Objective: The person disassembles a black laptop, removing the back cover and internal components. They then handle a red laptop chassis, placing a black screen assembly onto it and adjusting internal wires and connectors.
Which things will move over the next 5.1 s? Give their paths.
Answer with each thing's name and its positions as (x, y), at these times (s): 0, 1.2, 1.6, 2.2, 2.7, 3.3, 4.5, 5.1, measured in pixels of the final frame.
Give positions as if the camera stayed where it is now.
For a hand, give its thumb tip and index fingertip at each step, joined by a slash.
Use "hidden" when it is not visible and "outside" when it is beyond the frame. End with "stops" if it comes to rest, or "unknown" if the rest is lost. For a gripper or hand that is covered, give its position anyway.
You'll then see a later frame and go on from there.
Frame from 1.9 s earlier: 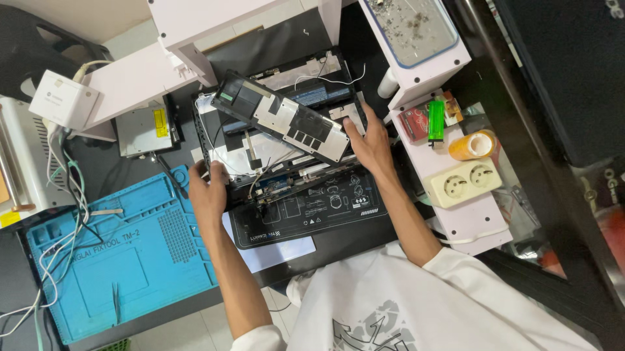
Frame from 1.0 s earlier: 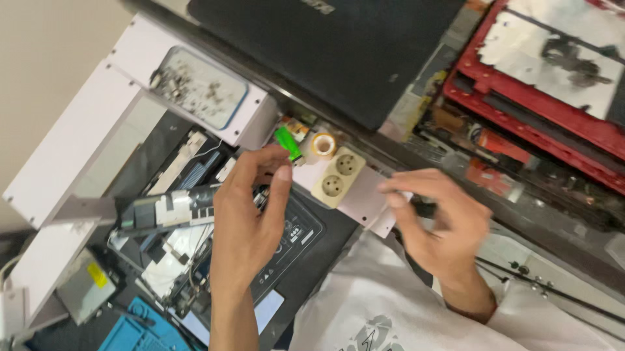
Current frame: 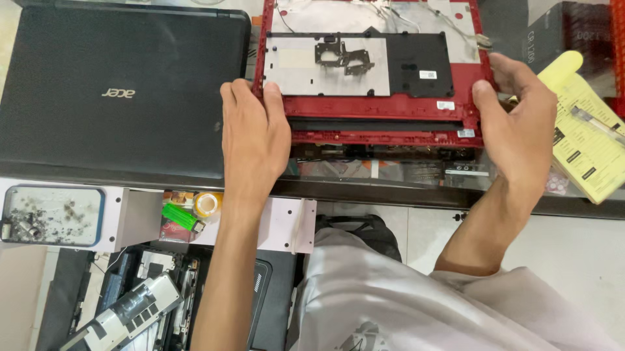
stack of black laptop parts: (127, 304) (127, 304) (127, 304) (127, 304) (127, 304) (127, 304) outside outside
red laptop lid with black and silver panel: (373, 54) (343, 112) (185, 349) outside outside outside outside outside
black screen assembly with red edge: (376, 132) (376, 196) outside outside outside outside outside outside
bunch of metal hinges: (343, 57) (308, 119) outside outside outside outside outside outside
left hand: (272, 87)/(259, 98) (240, 145)/(229, 124) outside outside outside outside outside outside
right hand: (482, 83)/(491, 56) (452, 113)/(457, 89) (343, 239)/(335, 185) outside outside/(270, 335) outside/(260, 332) (138, 338)/(152, 299) (142, 335)/(162, 311)

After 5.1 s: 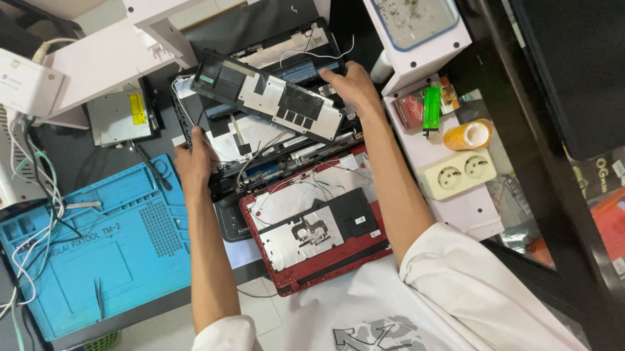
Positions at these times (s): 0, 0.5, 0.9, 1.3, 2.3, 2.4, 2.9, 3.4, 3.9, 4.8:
stack of black laptop parts: (269, 112) (265, 114) (264, 113) (261, 116) (255, 113) (254, 112) (247, 118) (235, 133) (190, 156) (209, 175)
left hand: (195, 129)/(191, 145) (198, 128)/(192, 142) (195, 130)/(190, 142) (194, 135)/(189, 144) (185, 136)/(190, 142) (185, 136)/(191, 142) (173, 143)/(176, 158) (159, 159)/(169, 164) (99, 196)/(112, 195) (85, 212)/(100, 205)
right hand: (322, 72)/(335, 76) (322, 72)/(329, 79) (319, 70)/(330, 74) (315, 72)/(330, 70) (306, 60)/(319, 58) (303, 59)/(317, 57) (299, 66)/(317, 65) (285, 70)/(301, 74) (238, 87)/(260, 78) (300, 122)/(302, 83)

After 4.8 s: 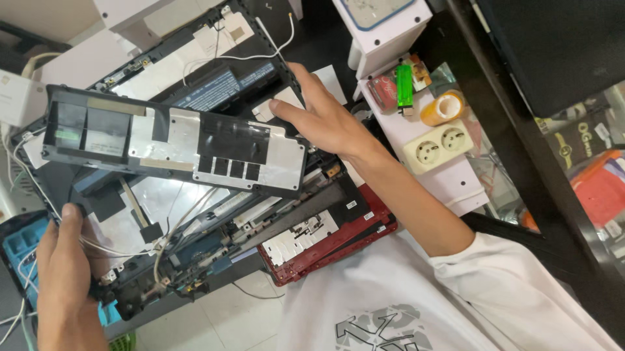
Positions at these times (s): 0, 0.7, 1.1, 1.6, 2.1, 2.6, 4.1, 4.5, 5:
stack of black laptop parts: (186, 161) (345, 72) outside outside outside outside outside outside outside
left hand: (69, 207)/(86, 202) (171, 75)/(162, 63) outside outside outside outside outside outside outside
right hand: (276, 107)/(277, 70) (601, 84)/outside outside outside outside outside outside outside outside

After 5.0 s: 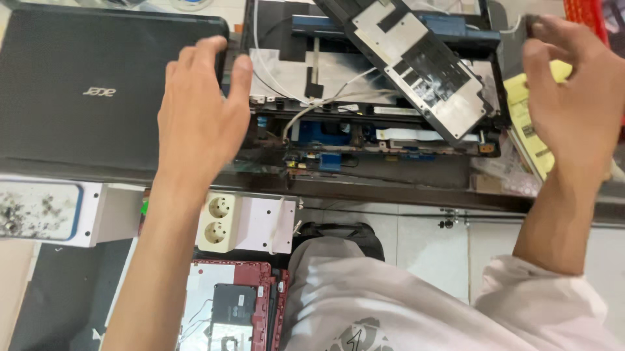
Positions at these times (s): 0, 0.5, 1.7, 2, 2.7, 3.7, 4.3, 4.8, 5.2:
red laptop lid with black and silver panel: (227, 310) (227, 310) outside outside outside outside outside stops
black screen assembly with red edge: (278, 310) (278, 310) outside outside outside outside outside outside outside
bunch of metal hinges: (174, 341) (174, 341) outside outside outside outside outside stops
left hand: (244, 61)/(223, 44) outside outside outside outside outside outside outside outside
right hand: (539, 53)/(554, 25) outside outside/(257, 340) outside/(239, 347) outside/(126, 312) (117, 334)/(112, 296) (114, 318)/(109, 293) (117, 317)/(110, 291) (114, 315)/(101, 294)

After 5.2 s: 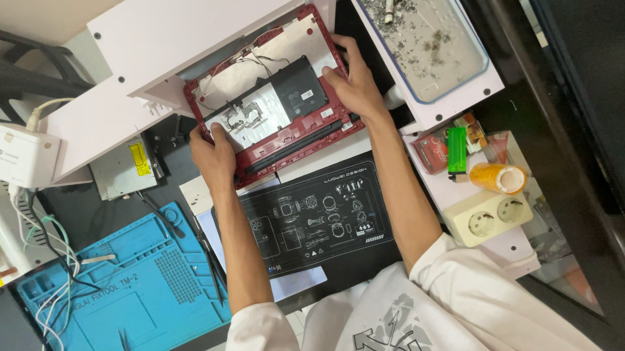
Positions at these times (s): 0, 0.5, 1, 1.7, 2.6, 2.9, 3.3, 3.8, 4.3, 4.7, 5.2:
red laptop lid with black and silver panel: (267, 92) (266, 93) (266, 93) (275, 91) (286, 138) (297, 176) (297, 219) (298, 215) (306, 218) stops
black screen assembly with red edge: (295, 149) (294, 152) (298, 157) (298, 157) (298, 157) (298, 157) (298, 157) (298, 157) (266, 115) (263, 109) (256, 92)
bunch of metal hinges: (244, 117) (245, 117) (249, 118) (235, 127) (175, 132) (188, 147) stops
left hand: (215, 124)/(203, 125) (216, 128)/(199, 124) (267, 130)/(240, 107) (235, 137)/(230, 131) (177, 144)/(170, 142) (182, 164)/(174, 156) (228, 242)/(220, 230) (221, 233)/(213, 223) (219, 160)/(210, 150) (215, 157)/(207, 145) (205, 141)/(200, 131)
right hand: (324, 71)/(331, 37) (331, 69)/(336, 50) (337, 66)/(340, 56) (348, 77)/(346, 56) (373, 162)/(373, 138) (384, 200)/(382, 177) (369, 221)/(365, 203) (357, 209)/(360, 192) (338, 87)/(351, 84) (325, 86)/(337, 71) (320, 73)/(334, 56)

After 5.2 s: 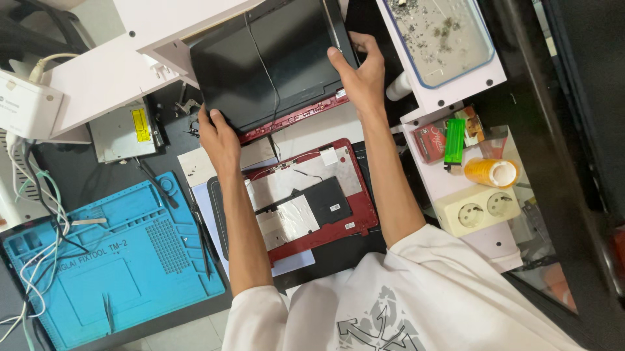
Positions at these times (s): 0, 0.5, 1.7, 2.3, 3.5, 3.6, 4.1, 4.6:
black screen assembly with red edge: (269, 60) (271, 57) (271, 74) stops
left hand: (212, 111)/(207, 101) (222, 98)/(206, 94) (238, 187)/(228, 174) (258, 179)/(241, 157) (255, 166)/(240, 150) (255, 167)/(240, 149) (231, 224)/(214, 213) (245, 232)/(226, 221)
right hand: (332, 51)/(347, 35) (334, 51)/(345, 35) (355, 135)/(368, 113) (337, 143)/(346, 115) (334, 125)/(343, 106) (334, 125)/(343, 106) (343, 175)/(352, 151) (356, 190)/(359, 173)

